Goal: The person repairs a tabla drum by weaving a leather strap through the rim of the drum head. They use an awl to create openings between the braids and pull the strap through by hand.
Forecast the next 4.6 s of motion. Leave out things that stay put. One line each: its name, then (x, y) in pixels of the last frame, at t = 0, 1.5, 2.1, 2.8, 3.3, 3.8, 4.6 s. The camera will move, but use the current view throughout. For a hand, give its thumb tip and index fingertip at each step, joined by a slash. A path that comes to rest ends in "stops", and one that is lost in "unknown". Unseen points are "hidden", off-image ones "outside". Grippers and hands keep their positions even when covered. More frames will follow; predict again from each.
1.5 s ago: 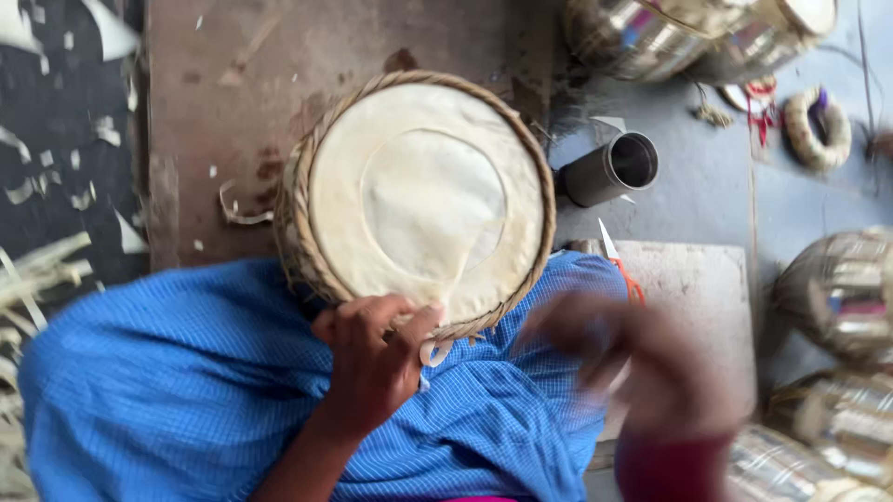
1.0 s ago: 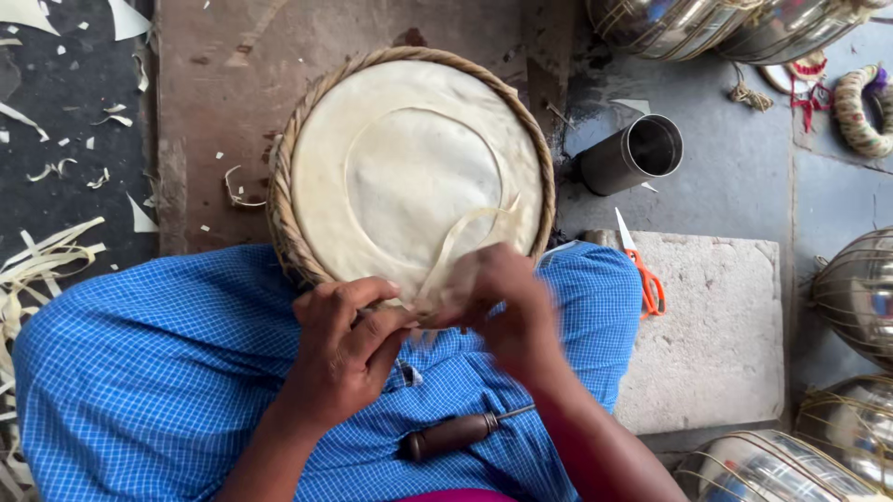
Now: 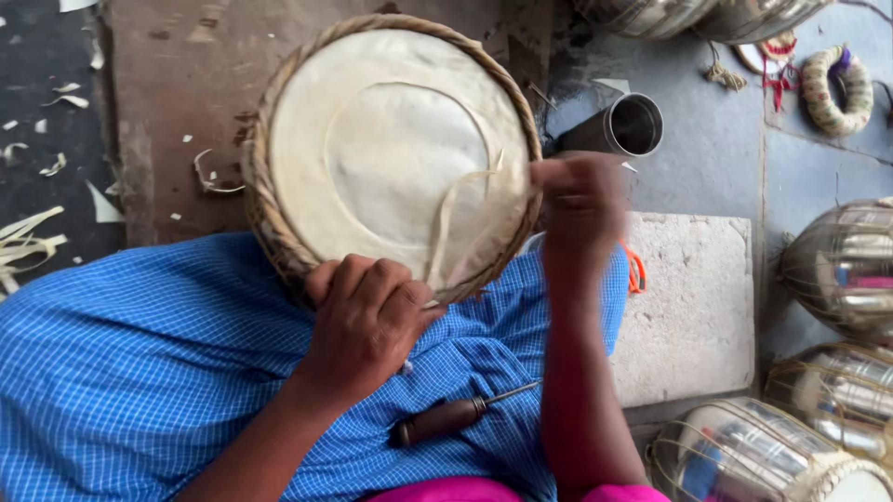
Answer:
tabla drum with braided rim: (395, 165) (379, 172) (378, 172) (378, 170) (381, 164) (382, 163) (393, 163)
awl with dark wooden handle: (453, 416) (625, 228) (589, 333) (574, 398) (546, 380) (508, 385) (457, 361)
left hand: (439, 316)/(430, 297) (426, 328)/(425, 322) (424, 327)/(430, 315) (430, 334)/(434, 318) (444, 319)/(433, 310) (438, 317)/(429, 307) (456, 229)/(429, 217)
right hand: (553, 185)/(560, 184) (740, 233)/(654, 236) (651, 364)/(659, 325) (599, 439)/(572, 385) (559, 423)/(547, 366) (514, 422)/(516, 369) (469, 390)/(458, 336)

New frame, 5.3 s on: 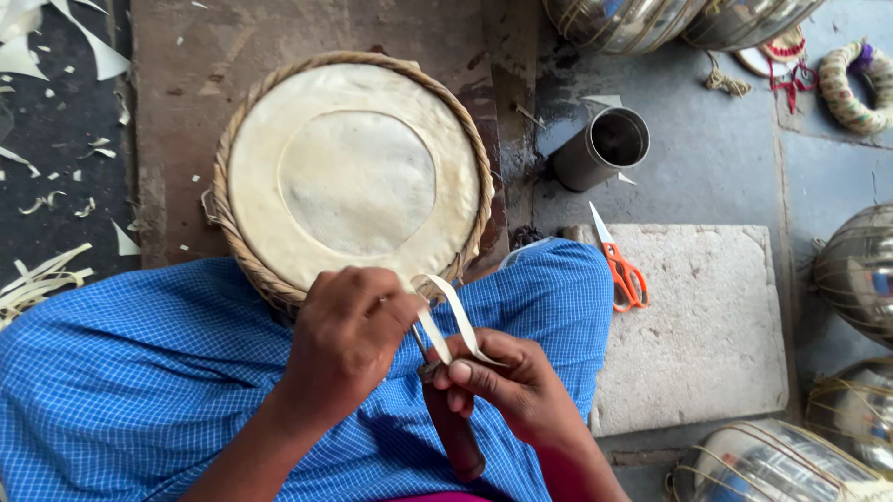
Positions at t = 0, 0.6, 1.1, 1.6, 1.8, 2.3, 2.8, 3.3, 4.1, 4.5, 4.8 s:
awl with dark wooden handle: (442, 402) (444, 401) (448, 376) (451, 378) (450, 388) (506, 428) (445, 430) (416, 382) (416, 382) (416, 382) (427, 393)
thin cream leather strap: (446, 318) (392, 283) (373, 273) (398, 272) (403, 272) (440, 366) (418, 369) (418, 355) (418, 355) (393, 333) (366, 322)
left hand: (406, 313)/(412, 304) (403, 310)/(393, 305) (376, 298)/(353, 302) (401, 292)/(380, 293) (415, 297)/(399, 294) (389, 329)/(386, 313) (380, 327)/(378, 300) (384, 333)/(383, 313) (385, 339)/(377, 318) (395, 326)/(384, 314) (382, 317)/(379, 281)
right hand: (459, 359)/(444, 355) (448, 364)/(460, 297) (450, 412)/(441, 352) (452, 411)/(442, 349) (458, 398)/(430, 359) (488, 445)/(490, 414) (452, 365)/(429, 380) (457, 357)/(463, 340) (396, 286)/(421, 275) (430, 359)/(429, 384) (459, 381)/(431, 358)

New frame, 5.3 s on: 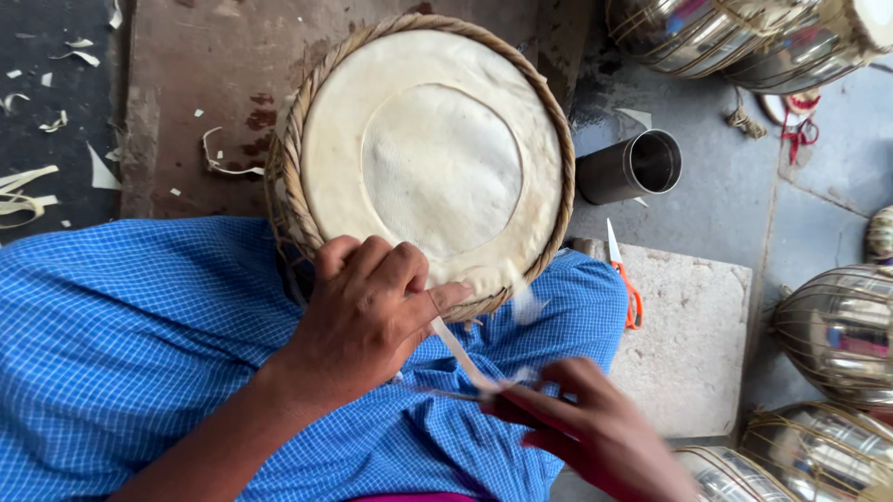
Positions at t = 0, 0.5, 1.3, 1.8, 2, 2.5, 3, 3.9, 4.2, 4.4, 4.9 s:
awl with dark wooden handle: (500, 403) (638, 327) (546, 366) (602, 369) (606, 363) (552, 436) (545, 431) (479, 409) (478, 413) stops
thin cream leather strap: (466, 363) (466, 363) (466, 363) (466, 363) (466, 363) (466, 363) (466, 363) (466, 363) (466, 363) (531, 337) (550, 348)
left hand: (437, 319)/(466, 290) (427, 319)/(460, 288) (436, 315)/(471, 286) (442, 321)/(466, 303) (441, 319)/(464, 304) (449, 318)/(466, 304) (453, 323)/(476, 300) (442, 322)/(479, 293) (485, 271)/(492, 245) (474, 302)/(496, 299) (495, 315)/(477, 298)
right hand: (527, 442)/(498, 390) (774, 420)/(790, 354) (690, 492)/(683, 485) (708, 439)/(727, 426) (707, 416)/(730, 411) outside/(584, 468) (564, 484)/(571, 408) (511, 429)/(482, 374) (515, 422)/(475, 370) (588, 340)/(520, 337) (529, 369)/(504, 334)

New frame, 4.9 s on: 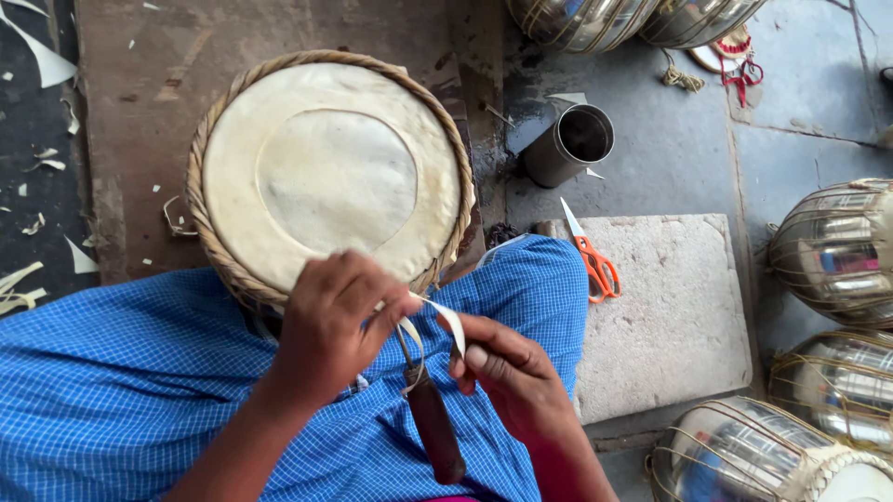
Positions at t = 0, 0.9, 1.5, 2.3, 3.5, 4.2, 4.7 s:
tabla drum with braided rim: (331, 181) (331, 181) (333, 189) (334, 179) (350, 195) (336, 162) (322, 166)
awl with dark wooden handle: (426, 400) (425, 381) (460, 397) (425, 445) (425, 445) (430, 460) (509, 377)
thin cream leather strap: (448, 318) (396, 325) (411, 336) (382, 324) (421, 364) (389, 174) outside
left hand: (421, 305)/(399, 293) (374, 284)/(356, 289) (402, 297)/(381, 297) (380, 297)/(367, 290) (370, 338)/(365, 300) (377, 170)/(348, 154) (327, 82)/(309, 107)
right hand: (478, 352)/(452, 325) (431, 391)/(404, 354) (454, 398)/(450, 348) (404, 319)/(391, 297) (471, 379)/(487, 410) (449, 461)/(453, 424) (537, 361)/(512, 349)

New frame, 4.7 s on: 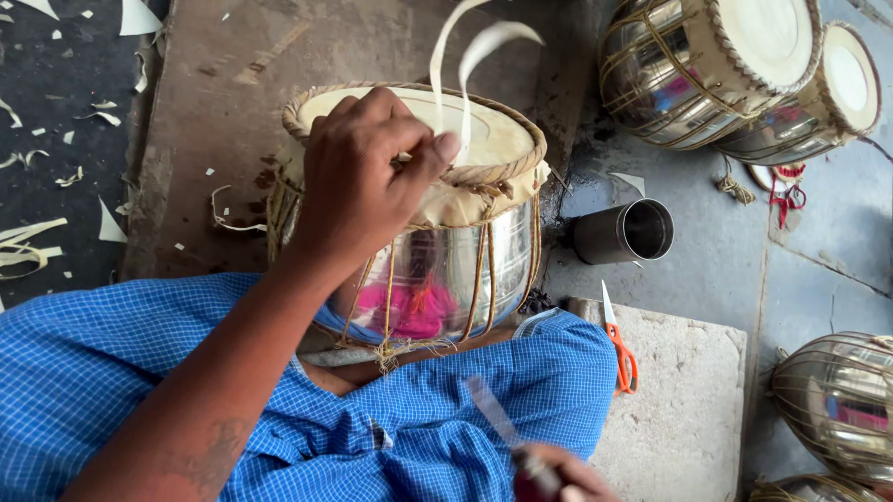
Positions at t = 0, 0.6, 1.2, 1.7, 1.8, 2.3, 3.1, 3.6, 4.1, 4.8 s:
tabla drum with braided rim: (409, 209) (410, 213) (409, 217) (411, 219) (411, 220) (409, 221) (409, 221) (417, 228) (433, 254) (420, 257)
awl with dark wooden handle: (522, 457) (546, 319) (542, 330) (547, 343) (551, 348) (550, 351) (525, 314) (485, 341) (449, 411) (444, 441)
thin cream leather strap: (467, 70) (541, 103) (541, 103) (541, 103) (541, 103) (541, 103) (541, 103) (541, 103) (541, 103) (515, 471)
left hand: (458, 143)/(425, 156) (470, 217)/(451, 180) (492, 248)/(457, 187) (507, 252)/(469, 191) (509, 252)/(474, 192) (512, 241)/(481, 201) (498, 235)/(467, 199) (481, 260)/(460, 232) (460, 369)/(471, 342) (454, 389)/(457, 364)
right hand: (553, 447)/(526, 424) (555, 368)/(575, 310) (546, 376)/(568, 320) (554, 389)/(568, 332) (554, 391)/(570, 333) (558, 386)/(577, 330) (533, 345)/(552, 300) (514, 354)/(485, 306) (465, 413)/(435, 372) (580, 466)/(557, 475)

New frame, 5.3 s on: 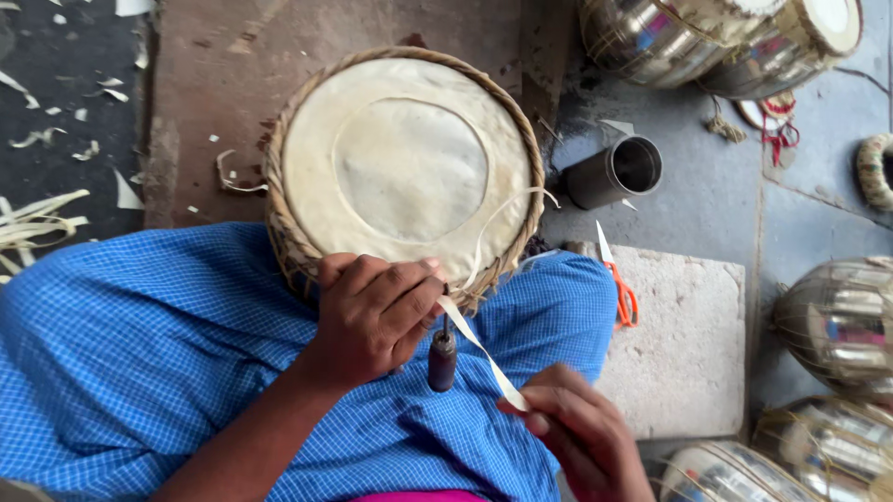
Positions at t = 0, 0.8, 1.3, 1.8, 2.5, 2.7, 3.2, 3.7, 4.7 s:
tabla drum with braided rim: (403, 181) (407, 185) (400, 178) (398, 178) (400, 176) (398, 178) (397, 178) (402, 180) (422, 157)
awl with dark wooden handle: (442, 350) (442, 350) (442, 350) (442, 350) (442, 350) (442, 350) (442, 350) (442, 350) (446, 437)
thin cream leather strap: (483, 351) (441, 268) (420, 268) (428, 271) (414, 271) (415, 273) (422, 273) (437, 282) (542, 245)
left hand: (443, 303)/(440, 281) (458, 297)/(444, 289) (445, 286)/(418, 294) (452, 288)/(427, 289) (446, 292)/(422, 299) (447, 293)/(422, 299) (451, 291)/(429, 292) (459, 305)/(439, 302) (443, 196)/(454, 191)
right hand: (525, 427)/(510, 408) (475, 322)/(473, 253) (476, 302)/(482, 284) (476, 296)/(477, 278) (477, 291)/(475, 266) (476, 293)/(474, 268) (474, 294)/(472, 271) (481, 296)/(493, 289) (446, 451)/(444, 421)

